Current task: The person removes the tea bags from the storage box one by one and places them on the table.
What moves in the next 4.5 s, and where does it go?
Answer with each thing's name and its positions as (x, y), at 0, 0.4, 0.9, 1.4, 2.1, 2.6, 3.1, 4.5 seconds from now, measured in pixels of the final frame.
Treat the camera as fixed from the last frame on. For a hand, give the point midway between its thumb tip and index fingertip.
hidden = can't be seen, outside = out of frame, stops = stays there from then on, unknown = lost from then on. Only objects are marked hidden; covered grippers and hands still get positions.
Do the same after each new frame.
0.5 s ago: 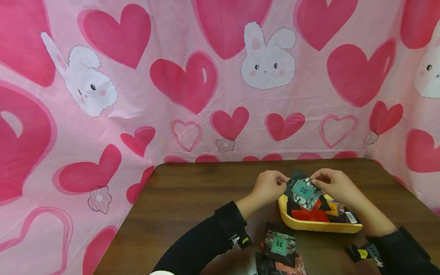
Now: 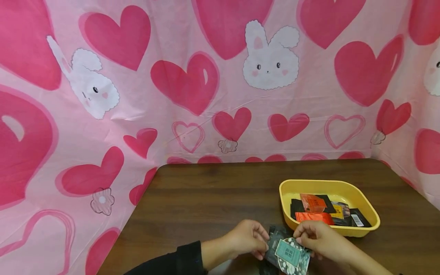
teal-label floral tea bag: (287, 254) (282, 265) (282, 265) (286, 268) (286, 268) (286, 268) (286, 268) hidden
orange-label tea bag: (316, 203) (316, 203) (316, 203) (316, 203) (316, 203) (317, 205) (321, 197) (279, 264)
left hand: (266, 248) (262, 263) (262, 268) (266, 241) (301, 193) (308, 197) (307, 196) (263, 266)
right hand: (293, 243) (291, 263) (290, 264) (306, 229) (329, 201) (326, 200) (328, 189) (293, 265)

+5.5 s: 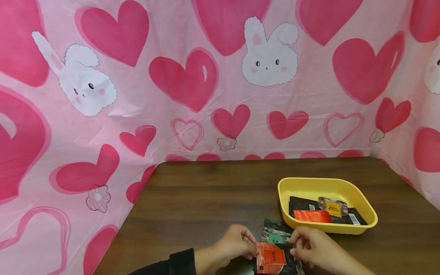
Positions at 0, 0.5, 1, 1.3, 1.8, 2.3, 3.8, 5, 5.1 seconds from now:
shiny red tea bag: (312, 216) (312, 216) (312, 216) (311, 216) (315, 209) (307, 206) (273, 260) (264, 274) (264, 274)
black tea bag with barcode: (303, 205) (303, 205) (303, 205) (303, 205) (303, 205) (303, 205) (303, 205) (307, 212) (312, 210)
left hand: (255, 250) (286, 204) (297, 212) (298, 216) (299, 206) (287, 201) (252, 257) unknown
right hand: (290, 250) (325, 196) (323, 211) (318, 218) (322, 208) (313, 203) (280, 257) (317, 207) (316, 207)

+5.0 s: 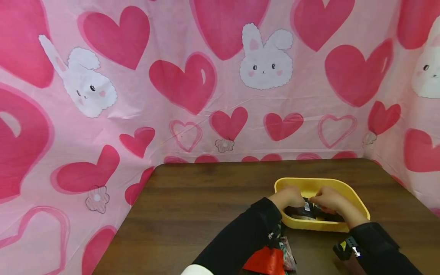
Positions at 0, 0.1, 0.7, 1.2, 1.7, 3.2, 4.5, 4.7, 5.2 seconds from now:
black tea bag with barcode: (302, 209) (307, 207) (308, 202) (313, 198) (294, 219) (270, 258) (272, 261) stops
yellow-label tea bag: (328, 206) (328, 206) (328, 206) (328, 206) (328, 206) (328, 206) (322, 208) (316, 203) (306, 195)
right hand: (313, 205) (311, 206) (310, 206) (314, 191) (296, 211) (282, 254) unknown

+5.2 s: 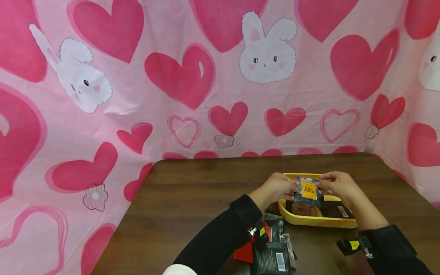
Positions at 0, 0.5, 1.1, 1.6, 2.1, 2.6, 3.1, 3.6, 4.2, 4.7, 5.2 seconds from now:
yellow-label tea bag: (308, 192) (280, 218) (270, 263) (271, 263) (282, 271) stops
beige-label tea bag: (301, 209) (301, 209) (301, 209) (301, 209) (301, 209) (301, 209) (304, 207) (306, 198) (279, 247) (272, 260) (270, 259)
left hand: (297, 190) (270, 216) (253, 259) (251, 249) (277, 201) (292, 210) (293, 210) (291, 193) (263, 235) (256, 258) (252, 249)
right hand: (317, 183) (292, 210) (279, 250) (282, 247) (316, 196) (304, 210) (305, 209) (309, 189) (288, 234) (282, 258) (289, 247)

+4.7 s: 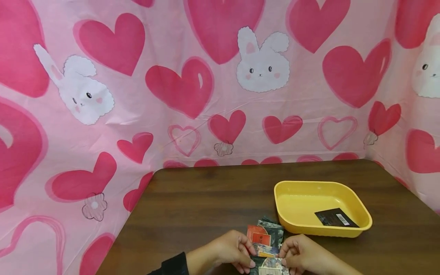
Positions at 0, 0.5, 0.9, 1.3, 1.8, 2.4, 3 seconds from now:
black tea bag with barcode: (336, 218) (336, 218) (336, 218) (327, 215) (316, 209) (307, 218) (276, 263)
left hand: (253, 265) (250, 256) (270, 218) (299, 212) (299, 203) (287, 205) (261, 254)
right hand: (280, 265) (287, 253) (328, 206) (327, 216) unknown

